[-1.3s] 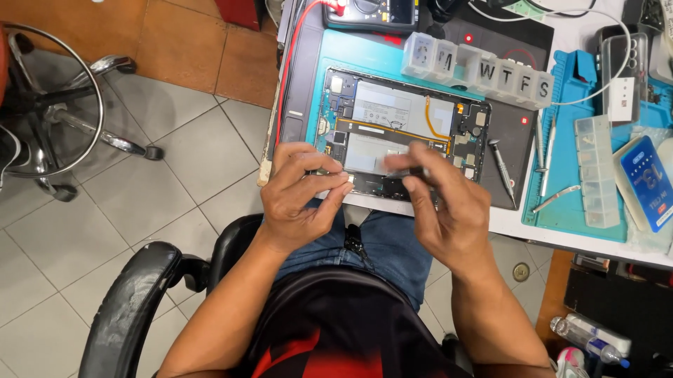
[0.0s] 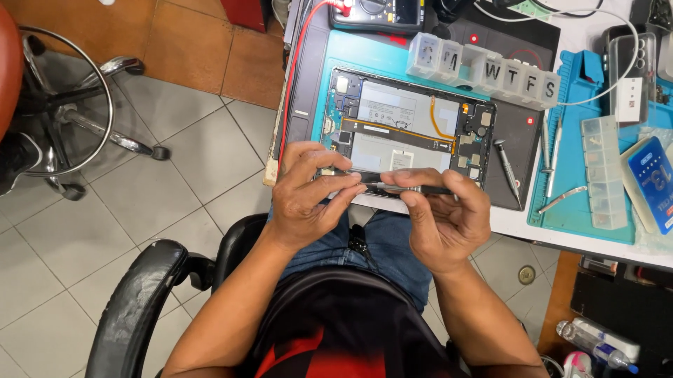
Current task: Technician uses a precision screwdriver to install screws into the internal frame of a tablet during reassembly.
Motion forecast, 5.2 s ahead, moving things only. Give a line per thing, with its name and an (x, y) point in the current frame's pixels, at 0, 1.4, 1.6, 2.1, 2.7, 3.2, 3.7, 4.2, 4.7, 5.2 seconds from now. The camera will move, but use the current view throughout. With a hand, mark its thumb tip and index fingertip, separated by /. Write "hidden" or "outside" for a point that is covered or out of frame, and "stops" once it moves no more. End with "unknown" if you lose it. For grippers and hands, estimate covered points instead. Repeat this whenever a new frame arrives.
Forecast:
black and silver precision screwdriver: (412, 189) (412, 190) (411, 190) (427, 191) (408, 181) (393, 165) (375, 173) (363, 164) (373, 164) (371, 175)
left hand: (361, 181)/(359, 179) (358, 178)/(358, 182) (358, 179)/(358, 183) (351, 185)/(347, 187) (326, 190)/(326, 193) (319, 188)/(318, 189) stops
right hand: (411, 195)/(449, 171) (409, 195)/(445, 176) (410, 194)/(446, 177) (434, 197)/(473, 180) (403, 187)/(434, 165) (381, 171)/(406, 142) (350, 170)/(362, 153) (341, 167)/(353, 139) (351, 162)/(366, 141) (342, 166)/(351, 147)

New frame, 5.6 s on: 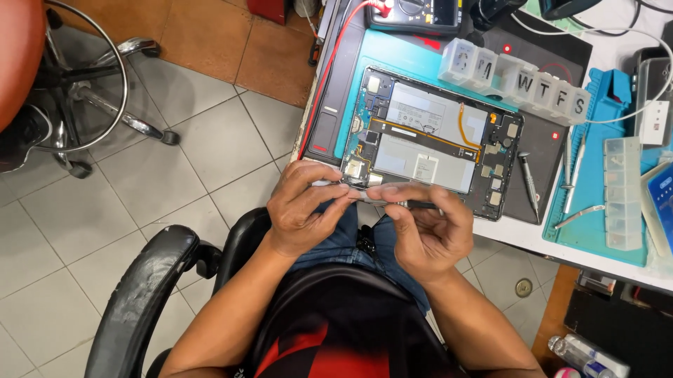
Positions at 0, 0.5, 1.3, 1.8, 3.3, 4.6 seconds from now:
black and silver precision screwdriver: (406, 204) (403, 201) (392, 183) hidden (565, 168) (575, 86)
left hand: (354, 188)/(346, 188) (355, 192)/(348, 192) (351, 184)/(338, 177) (350, 183)/(338, 178) (361, 189)/(344, 182) (365, 190)/(347, 177)
right hand: (394, 208)/(438, 185) (390, 204)/(428, 185) (371, 185)/(396, 161) (353, 182)/(364, 168) (549, 159)/(598, 160) (561, 83)/(569, 80)

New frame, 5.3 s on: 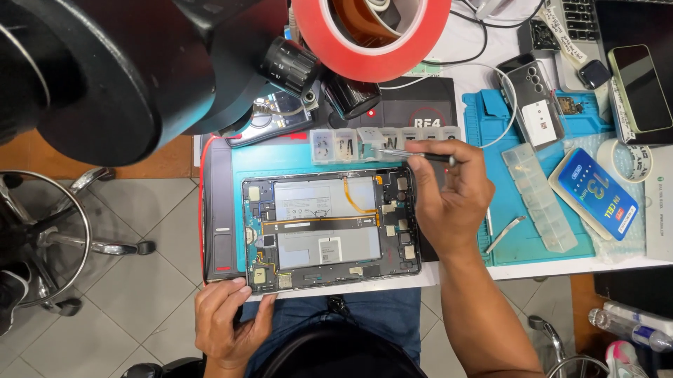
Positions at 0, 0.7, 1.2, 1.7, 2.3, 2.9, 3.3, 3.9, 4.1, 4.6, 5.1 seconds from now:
black and silver precision screwdriver: (416, 154) (343, 279) (327, 284) (330, 281) (330, 280) (330, 281) (329, 280) (329, 281) (329, 280) (384, 280) (432, 271)
left hand: (271, 295)/(247, 292) (295, 304)/(258, 281) (287, 295)/(270, 282) (279, 294)/(276, 288) (280, 290)/(277, 288) (276, 288)/(276, 290) (276, 288)/(277, 289) (276, 288)/(277, 289) (276, 288)/(276, 289) (260, 294)/(259, 292) (276, 304)/(276, 297)
right hand: (416, 153)/(430, 149) (350, 280)/(371, 266) (337, 282)/(354, 272) (339, 281)/(356, 269) (338, 280)/(356, 268) (337, 280)/(354, 268) (337, 281)/(354, 270) (338, 281)/(355, 269) (338, 281)/(355, 269) (398, 281)/(429, 273) (442, 274)/(481, 260)

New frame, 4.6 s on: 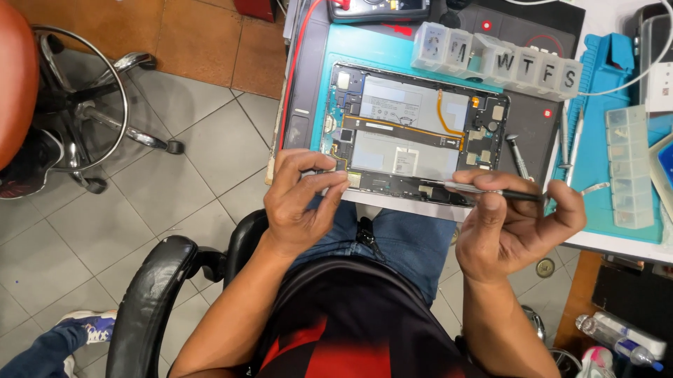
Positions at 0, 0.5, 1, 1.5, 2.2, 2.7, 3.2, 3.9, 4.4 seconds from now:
black and silver precision screwdriver: (484, 190) (532, 195) (461, 212) (457, 212) (497, 165) (503, 184) (516, 212) (609, 245) (601, 250)
left hand: (343, 178)/(343, 176) (362, 189)/(360, 184) (398, 201)/(395, 200) (394, 205)/(393, 208) (362, 179)/(361, 177) (398, 186)/(397, 188) (460, 193)/(448, 187) (524, 120)/(521, 136) (537, 121)/(548, 130)
right hand: (497, 195)/(550, 187) (542, 200)/(602, 189) (470, 218)/(517, 204) (466, 218)/(509, 205) (500, 167)/(534, 174) (509, 186)/(549, 190) (526, 219)/(558, 219) (621, 251)/(660, 265) (608, 250)/(643, 265)

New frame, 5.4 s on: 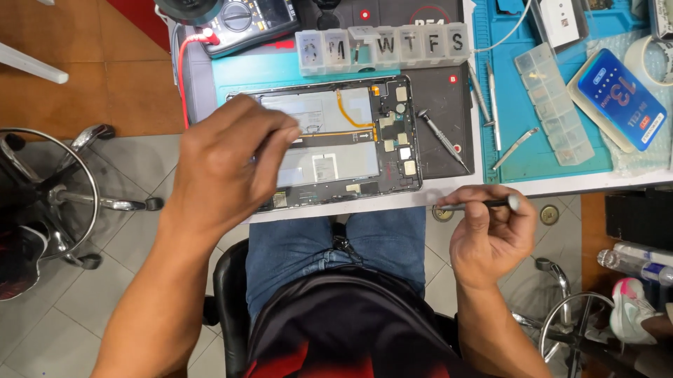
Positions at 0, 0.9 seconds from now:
black and silver precision screwdriver: (475, 204) (482, 120)
left hand: (291, 123)/(289, 130) (270, 170)/(254, 159)
right hand: (479, 206)/(499, 198) (486, 119)/(503, 115)

